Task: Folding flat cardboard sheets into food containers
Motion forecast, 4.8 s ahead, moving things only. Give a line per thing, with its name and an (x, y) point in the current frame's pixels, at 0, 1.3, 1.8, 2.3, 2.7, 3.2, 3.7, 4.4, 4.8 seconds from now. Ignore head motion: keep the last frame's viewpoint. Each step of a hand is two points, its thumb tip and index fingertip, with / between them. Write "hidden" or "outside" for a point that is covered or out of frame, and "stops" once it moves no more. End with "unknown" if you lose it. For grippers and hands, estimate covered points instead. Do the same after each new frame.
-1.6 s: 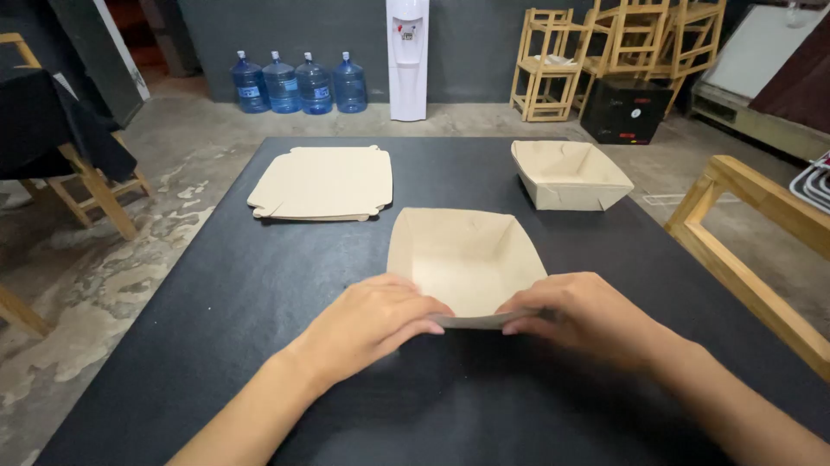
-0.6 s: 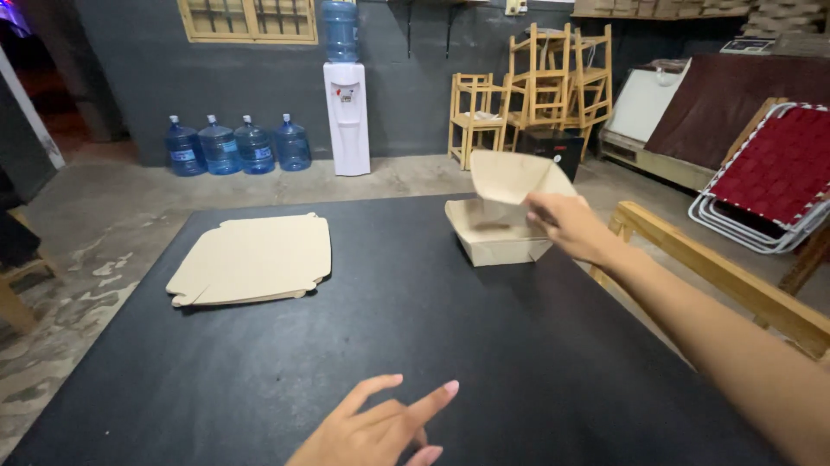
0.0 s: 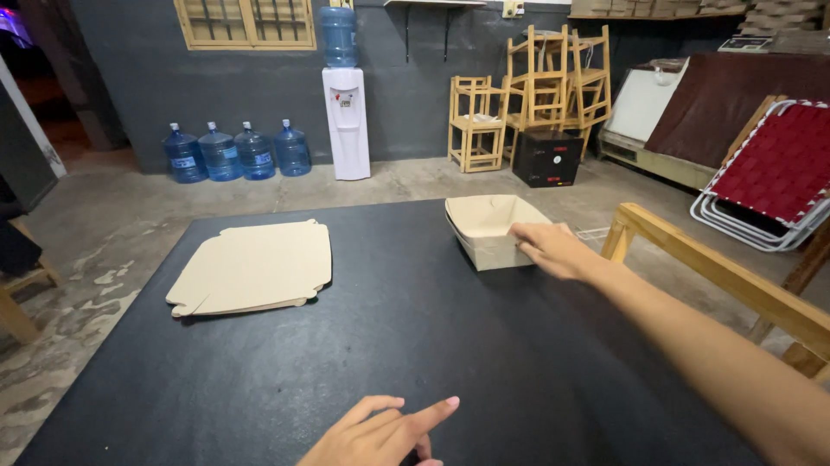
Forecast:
die-cut cardboard sheet: (253, 267) (253, 267) (253, 267) (253, 267) (247, 272) (243, 271) (248, 273) (397, 412) (414, 400)
left hand: (442, 459)/(451, 397) (455, 449)/(454, 406) (336, 375)/(321, 335) (265, 308)/(262, 290) (264, 301)/(266, 292) (241, 313)/(269, 273) (260, 299)/(262, 301) outside/(400, 436) (403, 449)/(395, 383)
right hand: (521, 244)/(522, 246) (515, 222)/(525, 209) (399, 391)/(393, 358) (387, 391)/(375, 359) (389, 393)/(375, 366) (389, 393)/(375, 365) (394, 397)/(379, 367) (435, 448)/(415, 415) (411, 435)/(401, 392)

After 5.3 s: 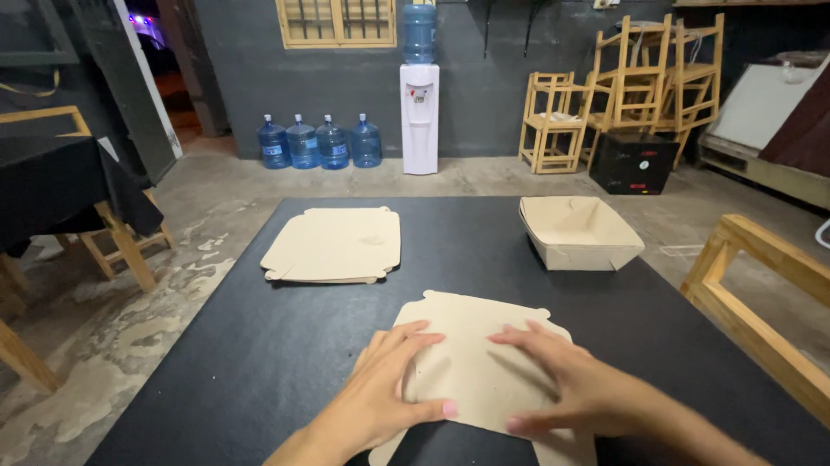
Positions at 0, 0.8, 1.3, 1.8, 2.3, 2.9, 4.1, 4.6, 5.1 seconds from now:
die-cut cardboard sheet: (482, 365) (427, 363) (368, 360) (365, 364) (381, 367) (456, 359) (454, 351) (456, 354) (479, 325)
left hand: (453, 413)/(444, 342) (460, 389)/(459, 344) (415, 355)/(424, 335) (404, 346)/(418, 334) (440, 421)/(440, 375) (421, 409)/(423, 403) (450, 395)/(433, 351) (404, 407)/(406, 352) (362, 333)/(371, 328)
right hand: (511, 431)/(490, 343) (490, 414)/(472, 348) (480, 419)/(469, 343) (480, 403)/(474, 342) (479, 402)/(475, 335) (529, 423)/(495, 357) (456, 395)/(448, 339) (546, 398)/(526, 331) (505, 393)/(495, 389)

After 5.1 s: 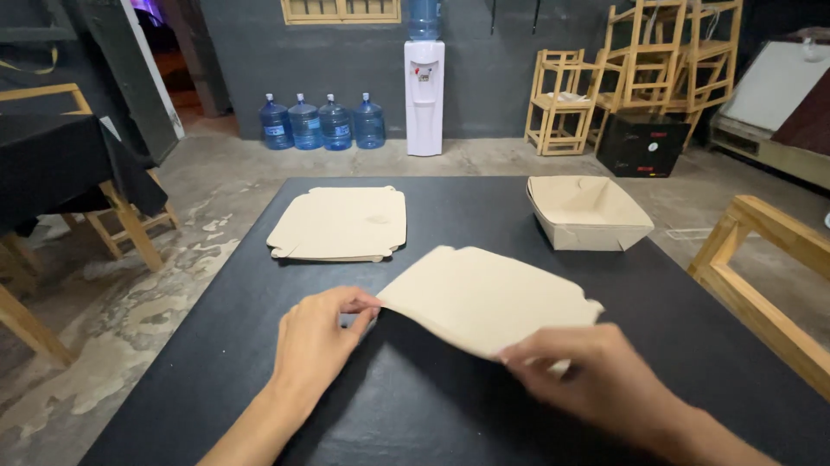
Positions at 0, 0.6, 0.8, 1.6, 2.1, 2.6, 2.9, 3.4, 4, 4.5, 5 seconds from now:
die-cut cardboard sheet: (490, 304) (528, 355) (522, 350) (530, 359) (532, 362) (528, 360) (508, 368) (507, 348) (505, 349) (478, 344) (404, 339)
left hand: (369, 312)/(378, 308) (440, 365)/(454, 328) (430, 363)/(448, 329) (439, 377)/(441, 336) (432, 404)/(443, 333) (431, 404)/(444, 327) (415, 406)/(423, 327) (468, 394)/(464, 339) (470, 392)/(452, 325) (506, 398)/(513, 362) (446, 333)/(446, 320)
right hand: (513, 372)/(503, 368) (448, 400)/(437, 407) (462, 420)/(431, 390) (454, 389)/(453, 352) (444, 391)/(448, 342) (510, 389)/(498, 350) outside/(482, 378) (517, 377)/(541, 401) (503, 404)/(488, 321) (535, 403)/(517, 312) (497, 434)/(474, 336)

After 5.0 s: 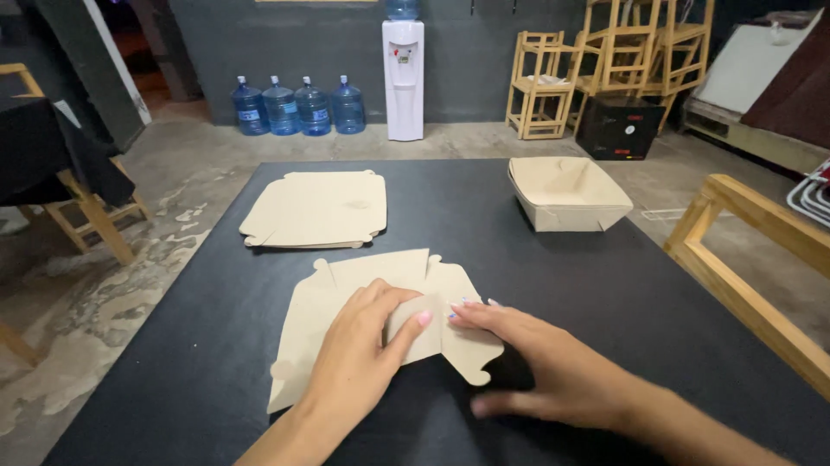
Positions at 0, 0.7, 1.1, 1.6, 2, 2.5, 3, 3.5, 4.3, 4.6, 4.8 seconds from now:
die-cut cardboard sheet: (383, 324) (367, 320) (372, 315) (440, 309) (450, 314) (456, 324) (450, 323) (458, 324) (486, 333) (496, 349) (501, 351)
left hand: (426, 316)/(426, 303) (437, 360)/(433, 338) (434, 372)/(429, 345) (400, 346)/(388, 356) (403, 358)/(414, 300) (421, 328)/(414, 330) (447, 368)/(423, 327) (395, 378)/(414, 322) (405, 319)/(409, 327) (393, 364)/(402, 350) (401, 357)/(414, 351)
right hand: (479, 415)/(454, 318) (458, 353)/(462, 303) (453, 356)/(456, 289) (520, 382)/(493, 293) (507, 365)/(464, 343) (492, 343)/(491, 319) (445, 367)/(445, 292) (533, 365)/(515, 288) (465, 410)/(432, 384) (451, 420)/(431, 413) (435, 422)/(418, 427)

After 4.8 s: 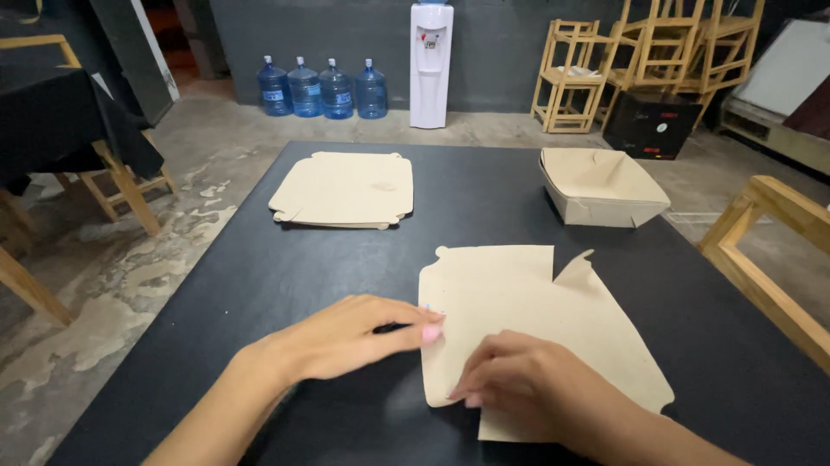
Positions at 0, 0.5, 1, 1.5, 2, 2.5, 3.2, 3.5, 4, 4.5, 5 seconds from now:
die-cut cardboard sheet: (534, 337) (534, 337) (518, 318) (516, 320) (517, 322) (491, 308) (445, 283) (459, 296) (457, 295) (443, 289) (445, 293)
left hand: (435, 334)/(443, 331) (449, 388)/(458, 319) (480, 377)/(473, 311) (480, 379)/(471, 311) (428, 403)/(442, 299) (475, 335)/(459, 269) (425, 307)/(431, 280) (453, 324)/(470, 309) (459, 332)/(479, 316) (430, 321)/(442, 297) (459, 319)/(484, 312)
right hand: (464, 400)/(448, 403) (462, 392)/(456, 348) (546, 393)/(494, 349) (504, 387)/(494, 307) (566, 391)/(522, 299) (522, 371)/(501, 284) (541, 326)/(535, 322) (518, 326)/(525, 299) (514, 333)/(534, 312) (534, 316)/(527, 314) (517, 330)/(522, 334)

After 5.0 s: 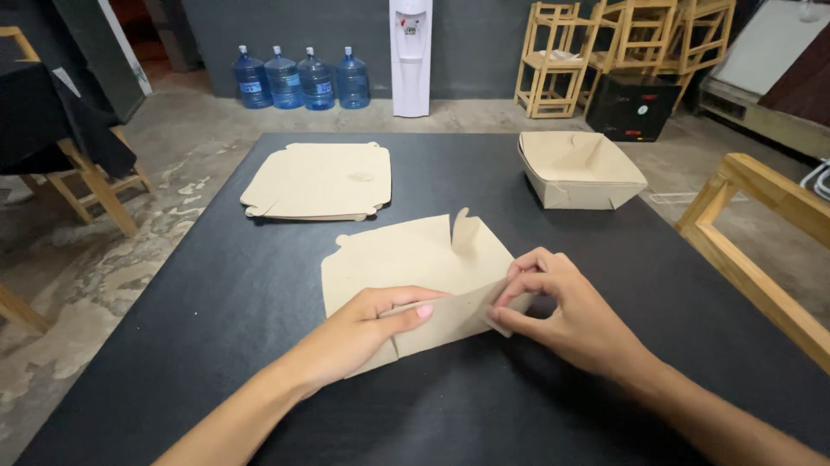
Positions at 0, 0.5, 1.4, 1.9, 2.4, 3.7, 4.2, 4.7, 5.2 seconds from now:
die-cut cardboard sheet: (418, 282) (421, 280) (469, 276) (500, 266) (506, 276) (484, 275) (486, 278) (489, 276) (519, 278)
left hand: (431, 308)/(458, 300) (432, 312)/(452, 305) (435, 346)/(418, 289) (454, 333)/(455, 336) (462, 337)/(451, 350) (472, 348)/(461, 334) (466, 352)/(461, 337) (468, 359)/(460, 349) (481, 379)/(468, 377)
right hand: (492, 316)/(498, 319) (504, 309)/(507, 262) (471, 329)/(478, 309) (479, 316)/(495, 318) (481, 340)/(480, 295) (486, 351)/(480, 307) (485, 350)/(483, 320) (479, 364)/(473, 341) (480, 369)/(479, 368)

